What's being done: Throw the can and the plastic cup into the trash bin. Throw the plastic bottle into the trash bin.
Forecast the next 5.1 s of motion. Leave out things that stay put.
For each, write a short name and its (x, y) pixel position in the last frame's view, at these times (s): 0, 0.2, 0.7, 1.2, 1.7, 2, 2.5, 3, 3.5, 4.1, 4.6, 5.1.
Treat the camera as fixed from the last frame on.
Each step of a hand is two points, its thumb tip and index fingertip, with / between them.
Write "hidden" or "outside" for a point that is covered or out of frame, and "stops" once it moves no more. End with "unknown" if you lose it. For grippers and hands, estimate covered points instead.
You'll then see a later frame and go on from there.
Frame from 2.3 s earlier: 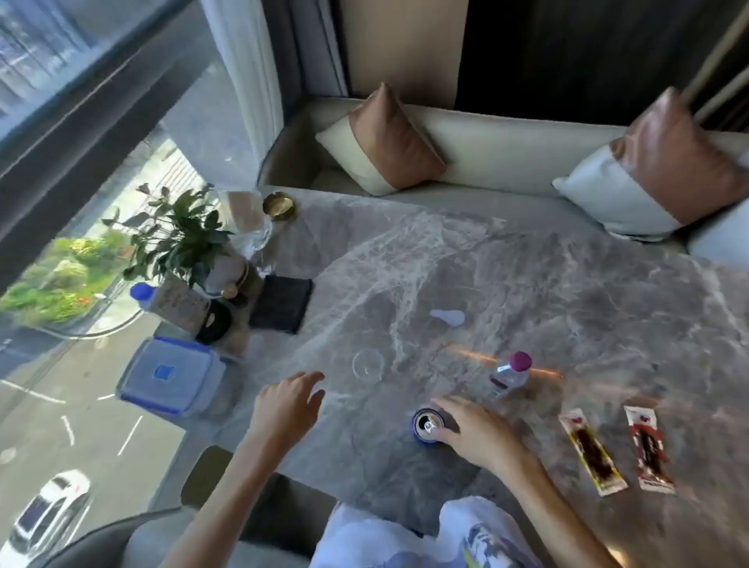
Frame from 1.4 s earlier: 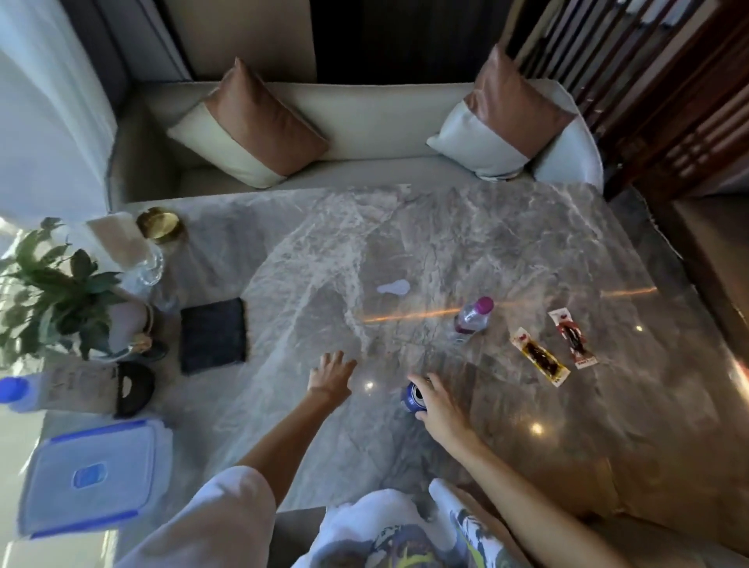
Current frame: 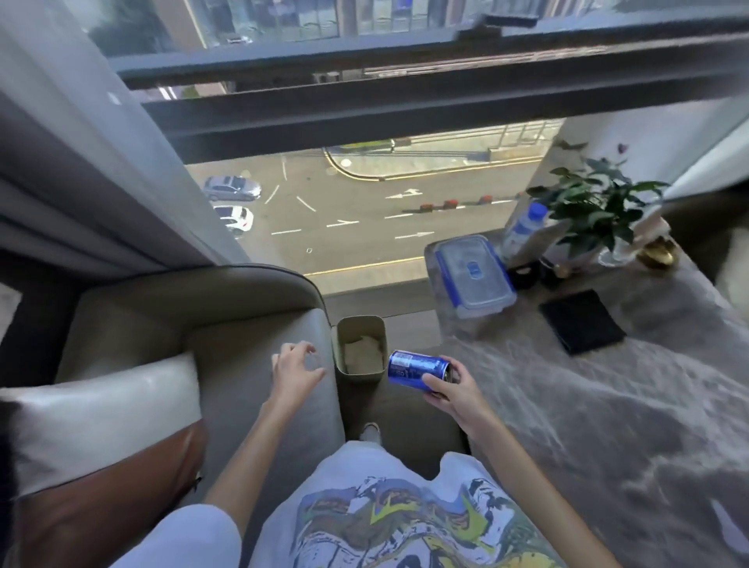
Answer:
blue Pepsi can: (420, 370) (395, 344) (374, 341) (373, 351) (370, 357) (365, 365) stops
clear plastic cup: (309, 361) (290, 341) (321, 333) (355, 344) (350, 350) hidden hidden hidden hidden hidden hidden hidden
left hand: (322, 371)/(315, 355) (305, 350)/(297, 337) (316, 326)/(314, 340) (347, 341)/(358, 351) (356, 346)/(345, 349) (355, 355)/(355, 352) (353, 359)/(350, 356) (450, 433)/(446, 417) (569, 550)/(573, 527) (613, 516)/(620, 507) outside outside
right hand: (424, 379)/(435, 362) (395, 350)/(408, 333) (372, 336)/(384, 337) (367, 348)/(366, 352) (362, 357)/(375, 349) (365, 360)/(371, 351) (369, 358)/(378, 347) (494, 470)/(508, 452) outside outside outside outside

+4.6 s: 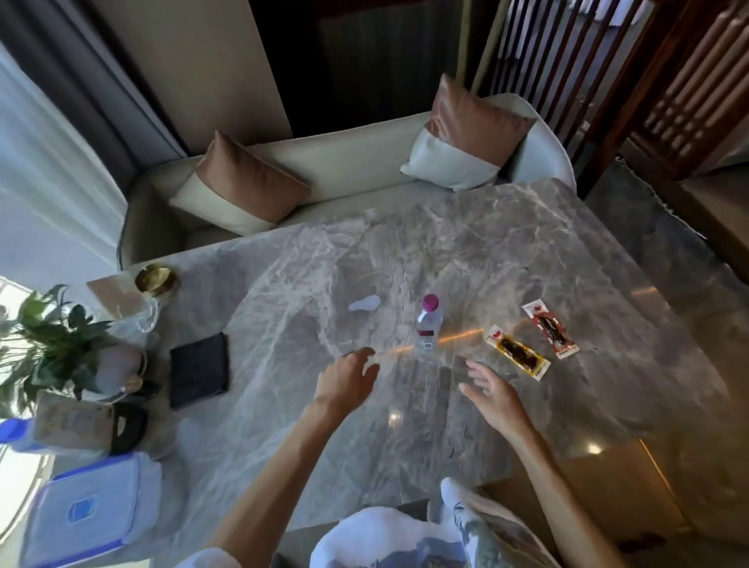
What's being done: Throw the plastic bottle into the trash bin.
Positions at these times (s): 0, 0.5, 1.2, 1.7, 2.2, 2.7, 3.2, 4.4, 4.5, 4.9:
clear plastic bottle with purple cap: (427, 324) (433, 317) (346, 391) outside outside outside outside outside outside outside
left hand: (376, 364)/(372, 348) (442, 304)/(436, 293) (294, 419)/(311, 418) outside outside outside outside outside outside outside
right hand: (461, 389)/(466, 366) (443, 339)/(436, 313) (375, 376)/(363, 352) outside outside outside outside outside outside outside

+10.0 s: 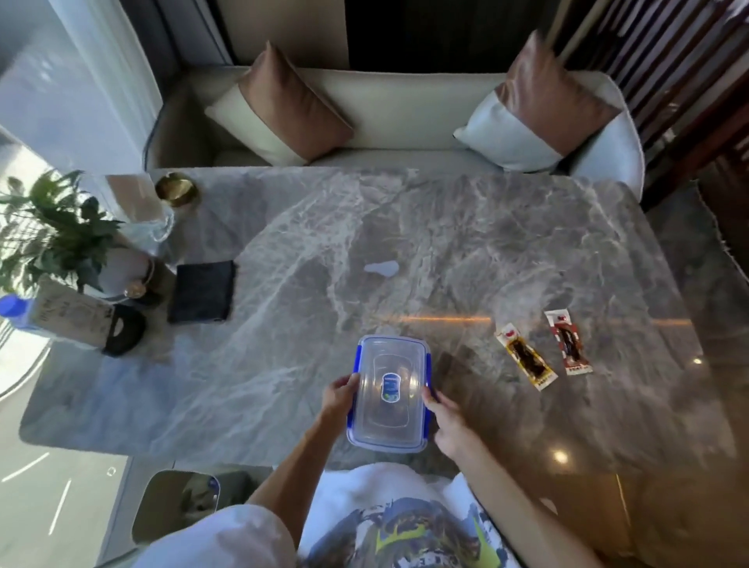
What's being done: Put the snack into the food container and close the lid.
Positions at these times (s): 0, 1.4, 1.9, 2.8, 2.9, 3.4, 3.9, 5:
clear food container with blue latches: (390, 396) (383, 386) (359, 385) (353, 383) stops
clear container lid with blue label: (391, 389) (468, 375) (438, 395) (433, 384) stops
yellow snack packet: (527, 357) (527, 357) (527, 357) (527, 357) (527, 357) (522, 353) (562, 338) (549, 371)
red snack packet: (569, 342) (569, 342) (569, 342) (569, 342) (569, 342) (569, 342) (573, 334) (549, 367)
left hand: (358, 379)/(363, 384) (364, 399)/(354, 388) (368, 416)/(371, 417) (375, 362)/(372, 333) (430, 343)/(431, 326) (521, 334)/(508, 322) (572, 313)/(562, 305) (532, 371)/(533, 370)
right hand: (416, 391)/(424, 391) (494, 377)/(507, 357) (464, 393)/(474, 385) (526, 377)/(526, 362) (568, 357)/(564, 351) (550, 369)/(551, 359) (580, 352)/(579, 351) (576, 374)/(565, 363)

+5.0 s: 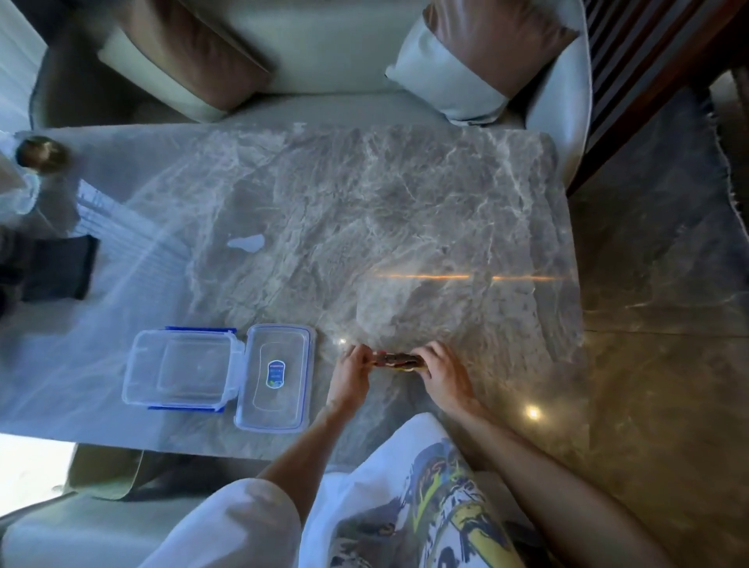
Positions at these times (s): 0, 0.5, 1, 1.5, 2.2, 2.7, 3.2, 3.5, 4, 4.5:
clear container lid with blue label: (275, 375) (275, 375) (275, 375) (275, 375) (275, 375) (275, 375) (275, 374) (279, 372) (222, 315) (189, 359)
yellow snack packet: (398, 362) (361, 365) (252, 365) (215, 360) (221, 362) (224, 358) (231, 358) stops
left hand: (367, 364)/(370, 362) (325, 371)/(328, 369) (191, 365)/(196, 368) (143, 355)/(150, 362) (156, 365)/(166, 364) (152, 366)/(163, 369) (249, 332)/(264, 315) (267, 348)/(274, 323) (153, 312)/(137, 315) (116, 371)/(117, 365)
right hand: (420, 367)/(413, 354) (384, 356)/(382, 352) (255, 365)/(257, 361) (204, 365)/(213, 358) (201, 369)/(224, 339) (191, 370)/(217, 339) (269, 428)/(266, 438) (262, 440)/(263, 431) (248, 349)/(268, 329) (211, 374)/(232, 354)

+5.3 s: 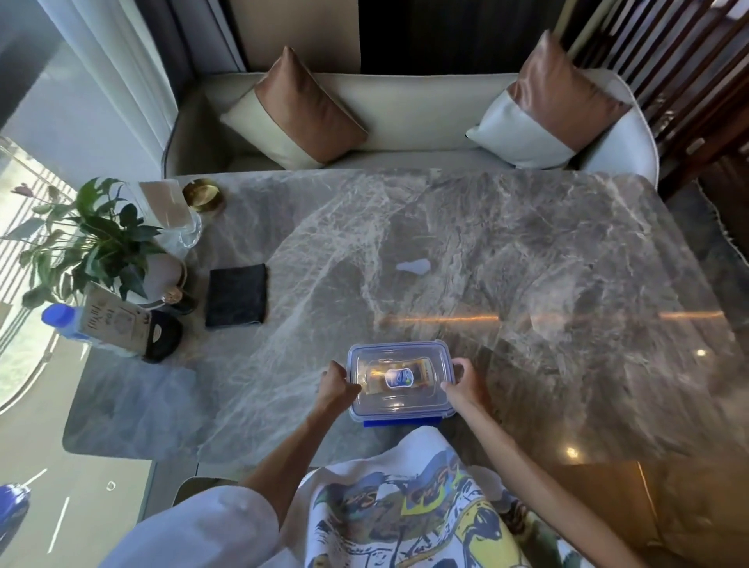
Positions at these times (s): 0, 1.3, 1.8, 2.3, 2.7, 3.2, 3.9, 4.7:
clear food container with blue latches: (400, 388) (401, 384) (401, 383) (401, 381) (401, 381) (403, 381) (269, 407) (129, 408)
clear container lid with blue label: (399, 378) (402, 377) (401, 377) (401, 376) (401, 376) (401, 376) (268, 402) (129, 402)
yellow snack packet: (396, 376) (396, 376) (396, 376) (396, 376) (396, 376) (393, 374) (289, 394) (174, 395)
left hand: (354, 390)/(345, 376) (397, 398)/(401, 372) (384, 426)/(400, 383) (378, 422)/(401, 384) (369, 418)/(403, 381) (363, 384)/(341, 362) (221, 432)/(220, 432) (67, 427)/(71, 424)
right hand: (446, 384)/(450, 364) (436, 412)/(435, 417) (434, 417)/(445, 407) (424, 430)/(435, 374) (420, 422)/(423, 372) (450, 383)/(462, 360) (308, 415)/(321, 399) (157, 413)/(191, 380)

